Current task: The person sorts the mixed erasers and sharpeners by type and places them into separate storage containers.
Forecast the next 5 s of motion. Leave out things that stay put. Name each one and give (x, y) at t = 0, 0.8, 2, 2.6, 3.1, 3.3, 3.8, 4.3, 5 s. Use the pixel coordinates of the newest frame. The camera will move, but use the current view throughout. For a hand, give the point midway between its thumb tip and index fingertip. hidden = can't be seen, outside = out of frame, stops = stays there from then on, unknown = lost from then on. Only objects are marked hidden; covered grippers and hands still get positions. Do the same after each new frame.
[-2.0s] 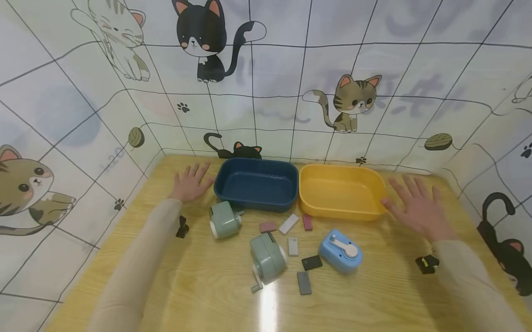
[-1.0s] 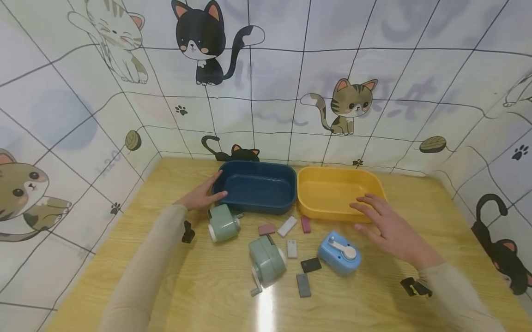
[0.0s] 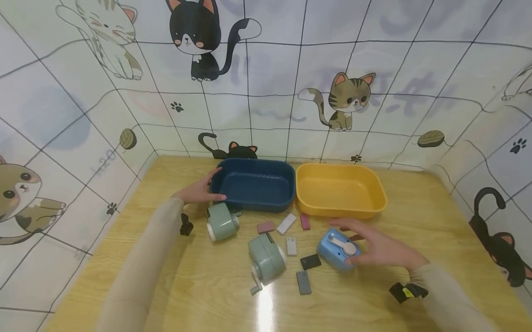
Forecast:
blue pencil sharpener: (339, 250) (339, 250) (336, 246) (340, 235) (339, 228) (339, 228) (341, 224) (339, 212) (339, 204)
right hand: (340, 242) (339, 247) (339, 245) (343, 236) (341, 227) (343, 227) (345, 222) (343, 211) (344, 202)

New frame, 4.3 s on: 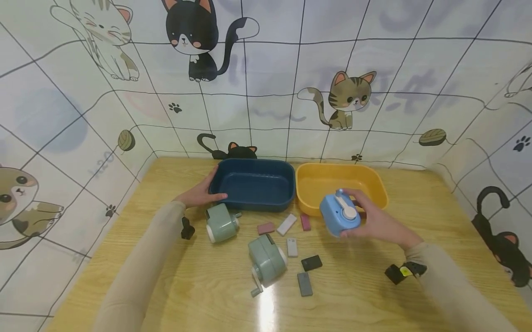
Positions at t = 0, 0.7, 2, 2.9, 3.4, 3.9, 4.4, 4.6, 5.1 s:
blue pencil sharpener: (340, 213) (341, 205) (337, 187) (325, 182) (318, 184) (312, 183) stops
right hand: (344, 211) (344, 202) (340, 184) (329, 179) (320, 181) (313, 182) stops

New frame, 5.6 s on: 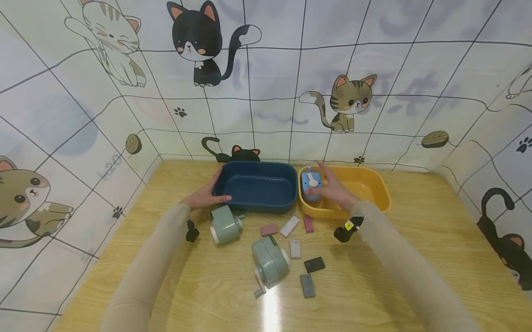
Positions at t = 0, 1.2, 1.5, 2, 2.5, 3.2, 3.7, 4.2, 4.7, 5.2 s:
right hand: (315, 176) (308, 195) (296, 215) (287, 244) (277, 256) (273, 259) stops

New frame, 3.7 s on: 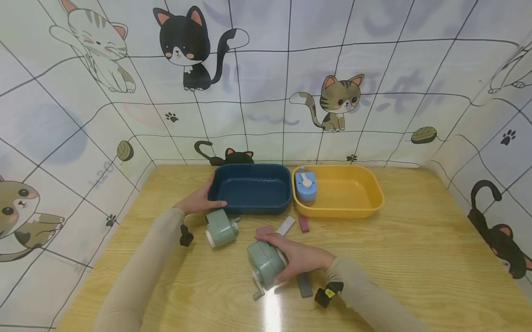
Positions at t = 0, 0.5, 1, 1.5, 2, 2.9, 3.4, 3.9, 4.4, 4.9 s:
green crank pencil sharpener: (266, 263) (266, 262) (266, 262) (265, 261) (264, 260) (285, 240) (302, 234) (311, 234) stops
right hand: (267, 259) (267, 257) (266, 257) (265, 257) (264, 257) (287, 238) (306, 231) (314, 231) stops

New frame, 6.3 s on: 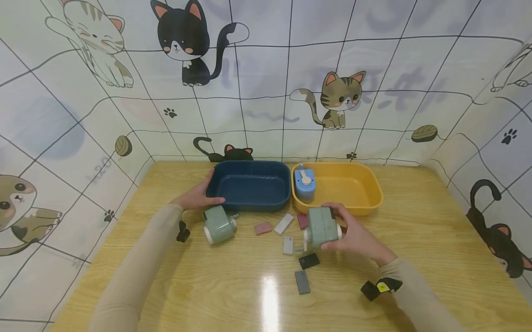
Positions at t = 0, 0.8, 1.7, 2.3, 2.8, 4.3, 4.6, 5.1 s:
green crank pencil sharpener: (322, 227) (332, 224) (335, 205) (337, 192) (338, 187) (333, 188) stops
right hand: (325, 225) (335, 221) (338, 203) (340, 190) (342, 184) (337, 186) (334, 185) (331, 186)

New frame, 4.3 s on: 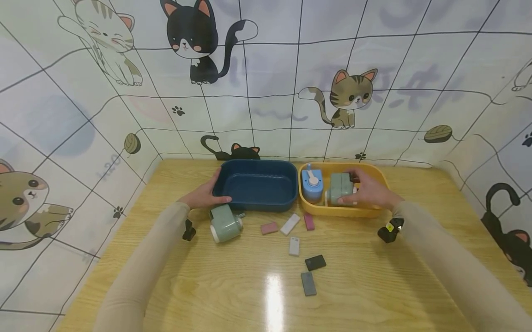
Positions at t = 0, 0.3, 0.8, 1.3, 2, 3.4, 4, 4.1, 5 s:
right hand: (345, 187) (343, 186) (339, 187) (339, 188) (346, 179) (346, 184) (337, 196) (335, 198) (300, 227)

